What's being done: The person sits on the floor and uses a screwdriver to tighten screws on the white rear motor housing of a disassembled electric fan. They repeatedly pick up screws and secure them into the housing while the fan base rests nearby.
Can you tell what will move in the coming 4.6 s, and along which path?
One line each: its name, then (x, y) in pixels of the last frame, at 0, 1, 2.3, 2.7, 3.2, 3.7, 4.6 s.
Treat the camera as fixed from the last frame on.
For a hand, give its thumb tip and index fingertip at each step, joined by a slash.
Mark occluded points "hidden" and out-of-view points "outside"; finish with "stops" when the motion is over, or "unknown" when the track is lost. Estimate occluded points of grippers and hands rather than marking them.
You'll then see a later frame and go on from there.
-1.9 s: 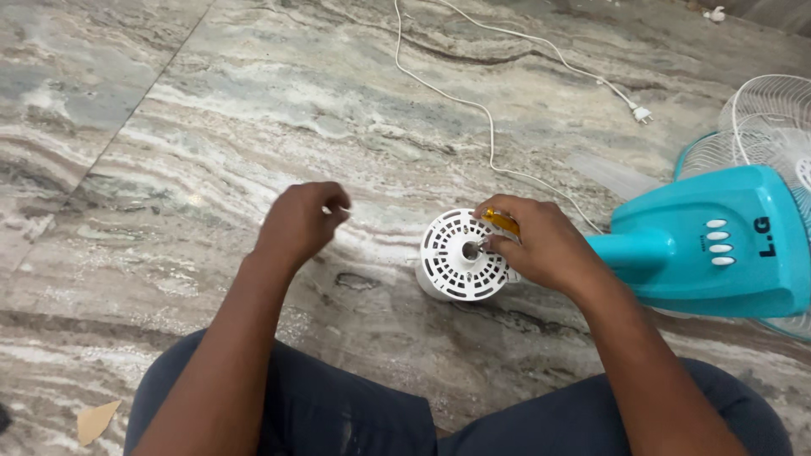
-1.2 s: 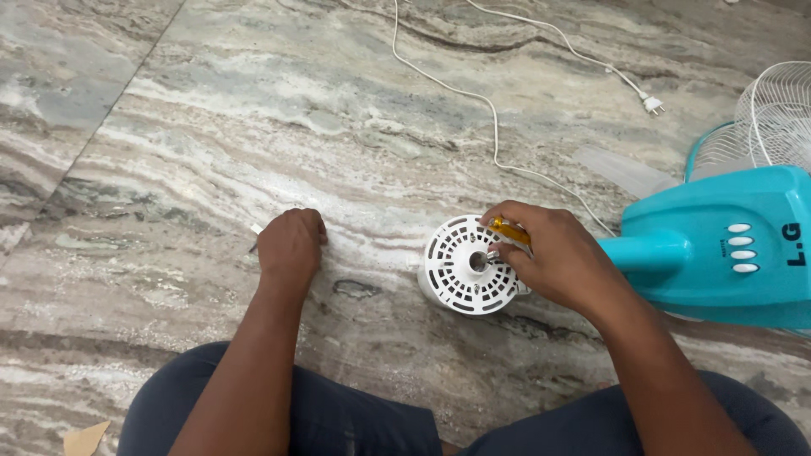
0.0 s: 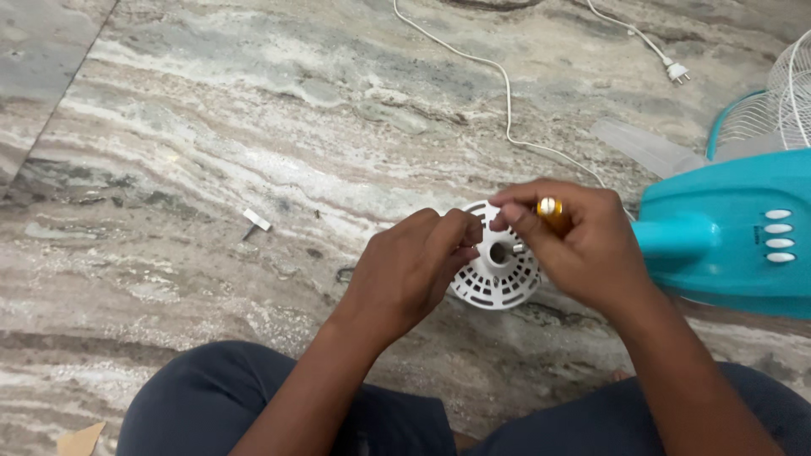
yellow-handled screwdriver: (553, 213) (509, 229) (507, 233) (507, 232) (537, 229) (542, 237) (541, 251)
left hand: (474, 253)/(465, 235) (469, 253)/(472, 236) (467, 262)/(469, 237) (468, 264)/(469, 242) (459, 263)/(472, 249) (457, 257)/(467, 246) (467, 269)/(471, 261)
right hand: (504, 211)/(494, 202) (483, 268)/(484, 243) (482, 272)/(482, 243) (481, 271)/(479, 246) (499, 267)/(479, 226) (514, 271)/(490, 249) (509, 274)/(500, 256)

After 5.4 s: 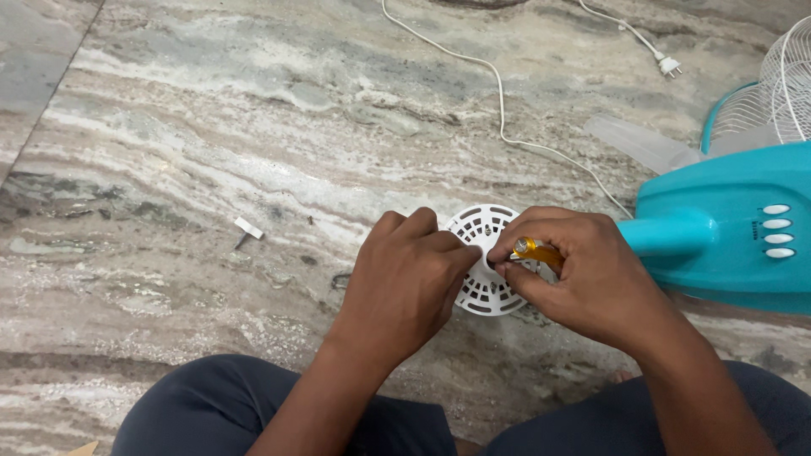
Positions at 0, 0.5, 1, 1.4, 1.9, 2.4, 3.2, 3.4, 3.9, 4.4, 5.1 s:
yellow-handled screwdriver: (539, 252) (539, 252) (536, 253) (536, 253) (535, 253) (541, 229) (581, 204) (575, 206) (572, 208) (569, 210) (564, 211)
left hand: (462, 273)/(469, 266) (463, 270)/(458, 263) (461, 274)/(466, 262) (473, 278)/(467, 253) (462, 274)/(467, 259) (464, 269)/(464, 258) (461, 266)/(465, 248) (470, 268)/(459, 251) (455, 264)/(452, 258) (460, 264)/(450, 260) (458, 264)/(459, 253)
right hand: (506, 274)/(497, 258) (507, 276)/(497, 261) (506, 276)/(497, 258) (505, 277)/(495, 257) (505, 276)/(493, 258) (504, 271)/(500, 224) (580, 211)/(600, 189) (561, 212)/(587, 193) (557, 214)/(581, 188) (550, 215)/(575, 187) (542, 221)/(566, 190)

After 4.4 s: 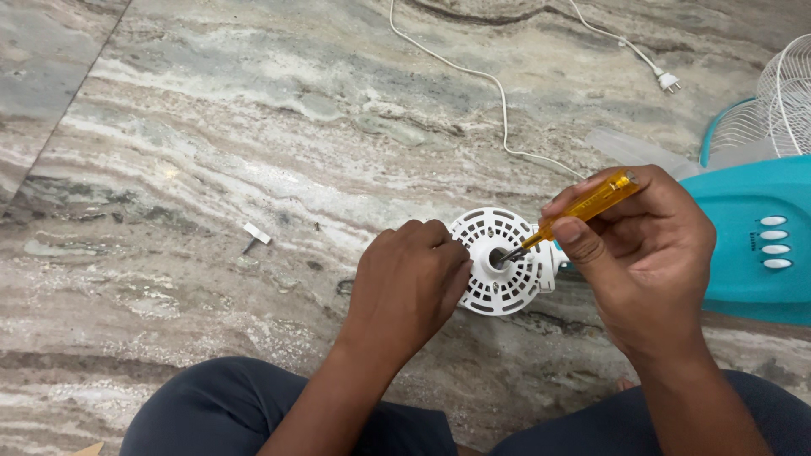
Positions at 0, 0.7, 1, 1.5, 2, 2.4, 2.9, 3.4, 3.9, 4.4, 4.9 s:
yellow-handled screwdriver: (574, 217) (569, 218) (569, 220) (568, 220) (554, 232) (537, 235) (537, 235) (533, 236) (523, 243) stops
left hand: (467, 269)/(457, 264) (465, 269)/(465, 258) (466, 273)/(469, 260) (467, 271)/(471, 260) (468, 277)/(464, 267) (473, 284)/(466, 253) (467, 275)/(469, 263) (468, 281)/(477, 220) (494, 320)/(469, 218) (484, 294)/(470, 245) (479, 295)/(464, 268)
right hand: (556, 221)/(580, 195) (548, 227)/(572, 197) (548, 226)/(571, 196) (550, 222)/(571, 200) (533, 243)/(551, 216) (521, 249)/(535, 219) (521, 248)/(538, 218) (521, 250)/(533, 220) (513, 257)/(521, 228) stops

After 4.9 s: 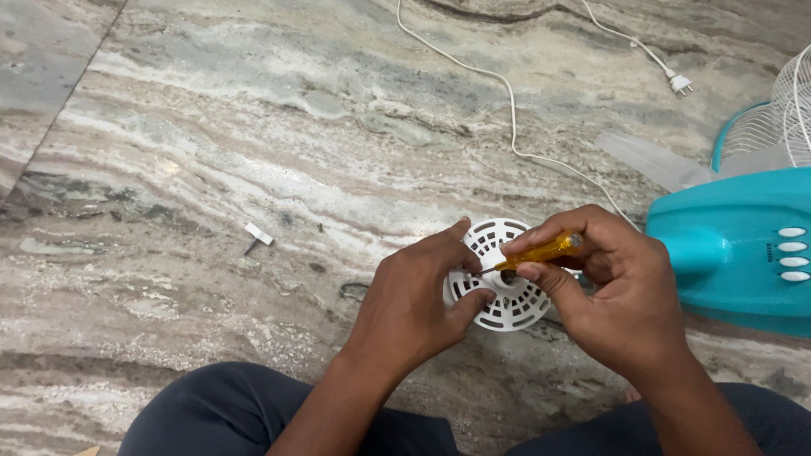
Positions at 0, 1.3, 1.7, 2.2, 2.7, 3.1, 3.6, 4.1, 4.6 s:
yellow-handled screwdriver: (535, 255) (516, 272) (522, 271) (518, 280) (521, 275) (519, 264) (522, 279) stops
left hand: (485, 301)/(471, 273) (480, 286)/(480, 268) (481, 287)/(479, 268) (479, 287)/(481, 266) (483, 287)/(482, 271) (479, 287)/(483, 267) (486, 290)/(486, 259) (467, 302)/(479, 262) (499, 296)/(485, 273)
right hand: (524, 267)/(530, 238) (500, 288)/(506, 243) (505, 280)/(518, 242) (503, 295)/(531, 255) (506, 284)/(519, 237) (517, 273)/(532, 245) (517, 283)/(514, 231) (519, 277)/(519, 217) (525, 276)/(517, 218)

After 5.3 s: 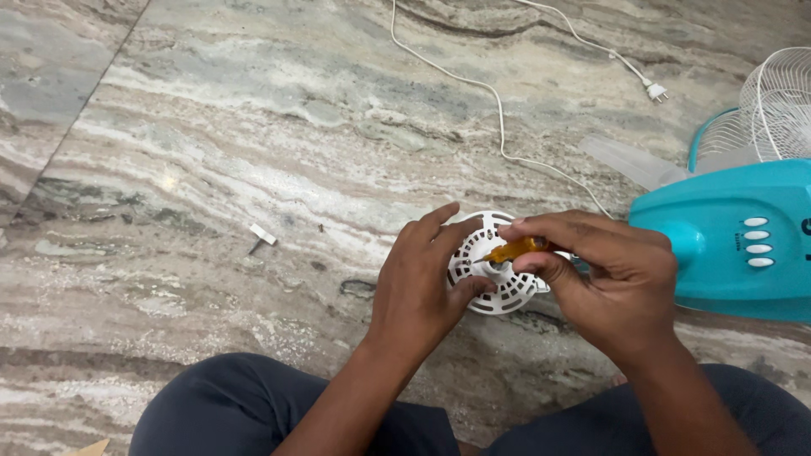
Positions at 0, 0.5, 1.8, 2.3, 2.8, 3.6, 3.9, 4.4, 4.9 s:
left hand: (489, 290)/(477, 219) (490, 290)/(476, 221) (488, 290)/(477, 230) (476, 266)/(470, 255) (488, 279)/(473, 235) (488, 275)/(475, 217) (478, 269)/(473, 250) (479, 270)/(476, 255) (496, 298)/(480, 223)
right hand: (513, 255)/(517, 222) (505, 258)/(510, 224) (501, 264)/(514, 231) (492, 287)/(501, 227) (502, 263)/(508, 229) (502, 256)/(497, 224) (487, 268)/(510, 227) (497, 256)/(494, 214) (499, 249)/(508, 217)

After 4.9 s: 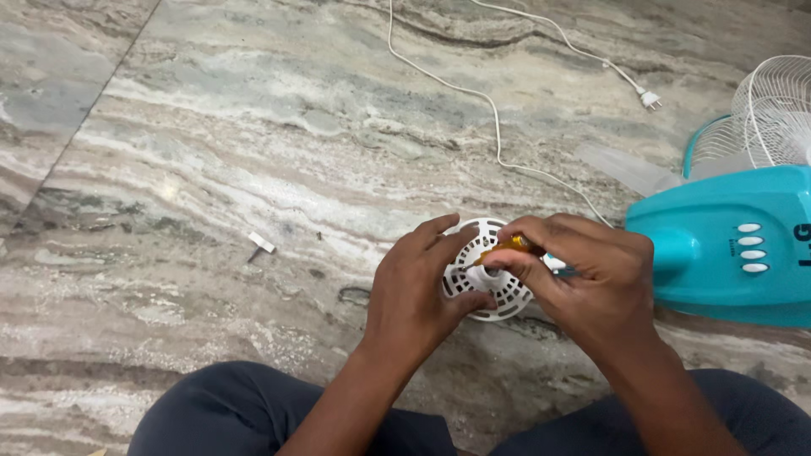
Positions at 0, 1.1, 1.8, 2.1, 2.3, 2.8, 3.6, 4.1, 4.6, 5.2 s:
yellow-handled screwdriver: (502, 250) hidden (496, 253) (495, 249) (486, 257) (480, 260) (488, 247) (580, 228) (569, 240) (566, 227)
left hand: (490, 304)/(473, 230) (489, 309)/(472, 237) (488, 307)/(472, 238) (490, 307)/(474, 235) (490, 320)/(474, 231) (493, 333)/(469, 215) (490, 335)/(472, 213) (495, 333)/(462, 205) (488, 334)/(456, 204) (492, 331)/(463, 216)
right hand: (492, 255)/(500, 224) (478, 260)/(473, 220) (493, 245)/(505, 215) (480, 255)/(492, 227) (490, 260)/(470, 231) (504, 256)/(486, 234) (494, 242)/(498, 218) (585, 193)/(582, 177) (566, 207)/(562, 189) (540, 225)/(534, 205)

